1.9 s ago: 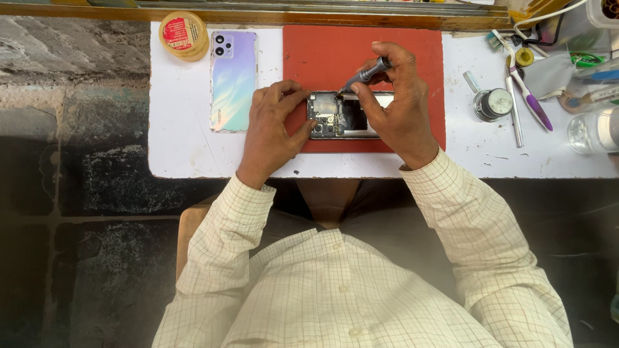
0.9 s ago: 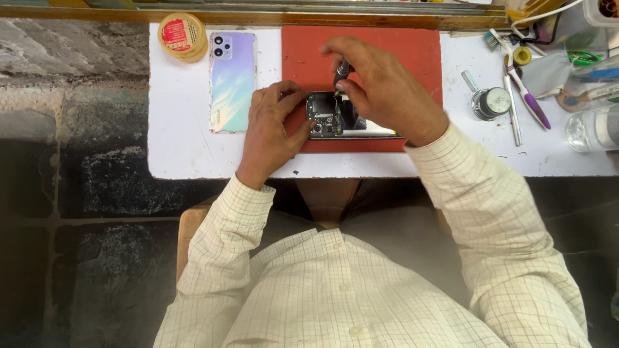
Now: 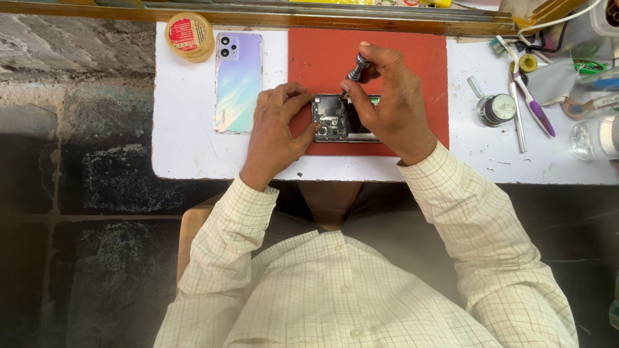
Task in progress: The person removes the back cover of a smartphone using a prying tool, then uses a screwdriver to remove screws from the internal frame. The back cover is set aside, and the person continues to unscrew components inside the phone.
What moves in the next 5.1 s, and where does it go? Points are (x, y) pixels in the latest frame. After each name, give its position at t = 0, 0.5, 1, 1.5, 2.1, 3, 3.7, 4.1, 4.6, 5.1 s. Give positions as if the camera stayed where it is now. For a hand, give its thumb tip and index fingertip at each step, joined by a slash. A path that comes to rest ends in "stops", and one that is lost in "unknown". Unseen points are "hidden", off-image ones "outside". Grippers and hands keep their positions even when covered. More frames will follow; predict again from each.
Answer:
grey precision screwdriver: (355, 74) (350, 77) (350, 79) (354, 75) (355, 70) (350, 78) (348, 83) (358, 82) (358, 85) (368, 93)
right hand: (343, 81)/(362, 47) (335, 88)/(355, 53) (341, 91)/(354, 55) (345, 79)/(353, 54) (342, 82)/(370, 47) (350, 88)/(363, 59) (345, 94)/(355, 65) (350, 88)/(358, 61) (347, 96)/(356, 71) (367, 102)/(372, 88)

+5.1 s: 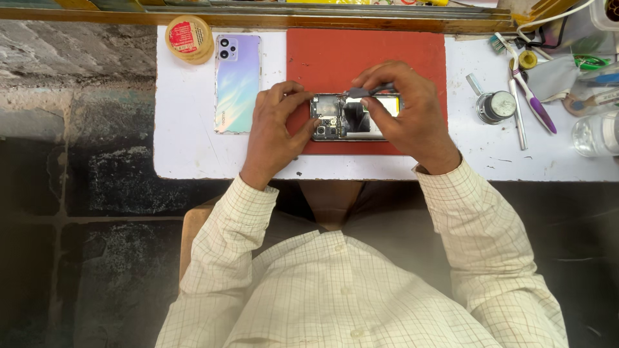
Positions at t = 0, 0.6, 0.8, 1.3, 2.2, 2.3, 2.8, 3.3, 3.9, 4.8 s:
grey precision screwdriver: (366, 92) (365, 103) (363, 103) (370, 108) (336, 122) (334, 117) (329, 121) (333, 113) (339, 115) (377, 117)
left hand: (318, 125)/(311, 97) (318, 119)/(316, 112) (319, 119)/(321, 106) (299, 100)/(302, 90) (297, 101)/(301, 90) (297, 101)/(301, 90) (297, 101)/(301, 90) (296, 102)/(300, 92) (298, 103)/(301, 94) (323, 126)/(322, 109)
right hand: (364, 100)/(369, 87) (358, 112)/(379, 92) (357, 113)/(377, 92) (361, 117)/(380, 92) (329, 132)/(330, 103) (322, 128)/(325, 100) (320, 126)/(321, 111) (320, 129)/(325, 109) (324, 129)/(329, 106) (372, 127)/(391, 110)

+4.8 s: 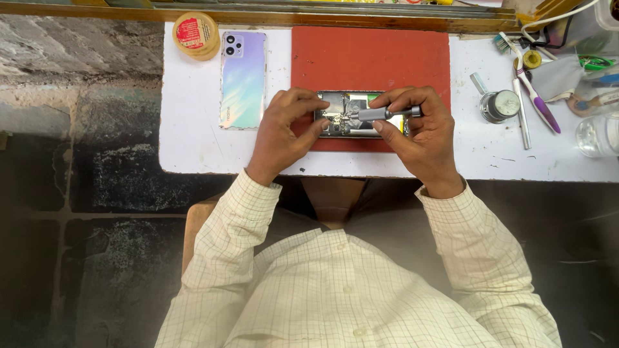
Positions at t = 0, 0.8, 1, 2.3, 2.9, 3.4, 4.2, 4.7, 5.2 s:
grey precision screwdriver: (381, 114) (363, 131) (362, 133) (372, 130) (379, 133) (379, 133) (372, 138) (365, 134) (364, 130)
left hand: (326, 123)/(325, 107) (310, 100)/(307, 99) (310, 102)/(307, 99) (320, 124)/(321, 119) (325, 133)/(332, 123) (329, 131)/(336, 128) (320, 131)/(322, 121) (310, 123)/(311, 112) (308, 119)/(309, 107)
right hand: (375, 124)/(394, 108) (359, 139)/(369, 128) (358, 142)/(362, 132) (372, 137)/(374, 127) (378, 138)/(381, 127) (377, 138)/(380, 129) (372, 143)/(374, 133) (365, 141)/(368, 130) (364, 134)/(365, 126)

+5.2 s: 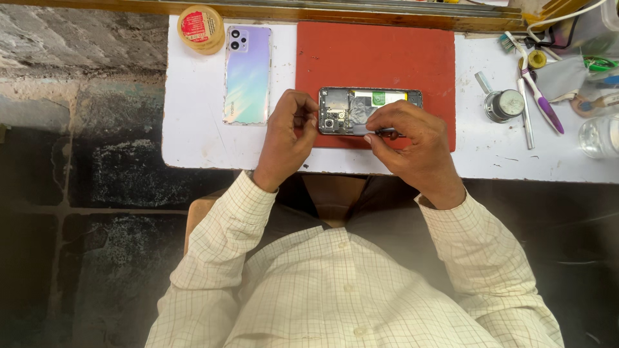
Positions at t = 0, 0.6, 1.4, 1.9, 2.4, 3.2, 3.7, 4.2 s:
grey precision screwdriver: (368, 130) (369, 130) (344, 117) (338, 123) (357, 130) (388, 125) (388, 129) (388, 130)
left hand: (311, 119)/(313, 106) (310, 120)/(312, 106) (307, 119)/(310, 106) (306, 120)/(311, 105) (307, 120)/(314, 110) (327, 134)/(332, 120) (332, 132)/(338, 128) (336, 134)/(341, 130)
right hand: (368, 135)/(369, 127) (366, 135)/(367, 127) (330, 128)/(330, 105) (325, 125)/(325, 102) (353, 136)/(348, 128) (390, 135)/(396, 122) stops

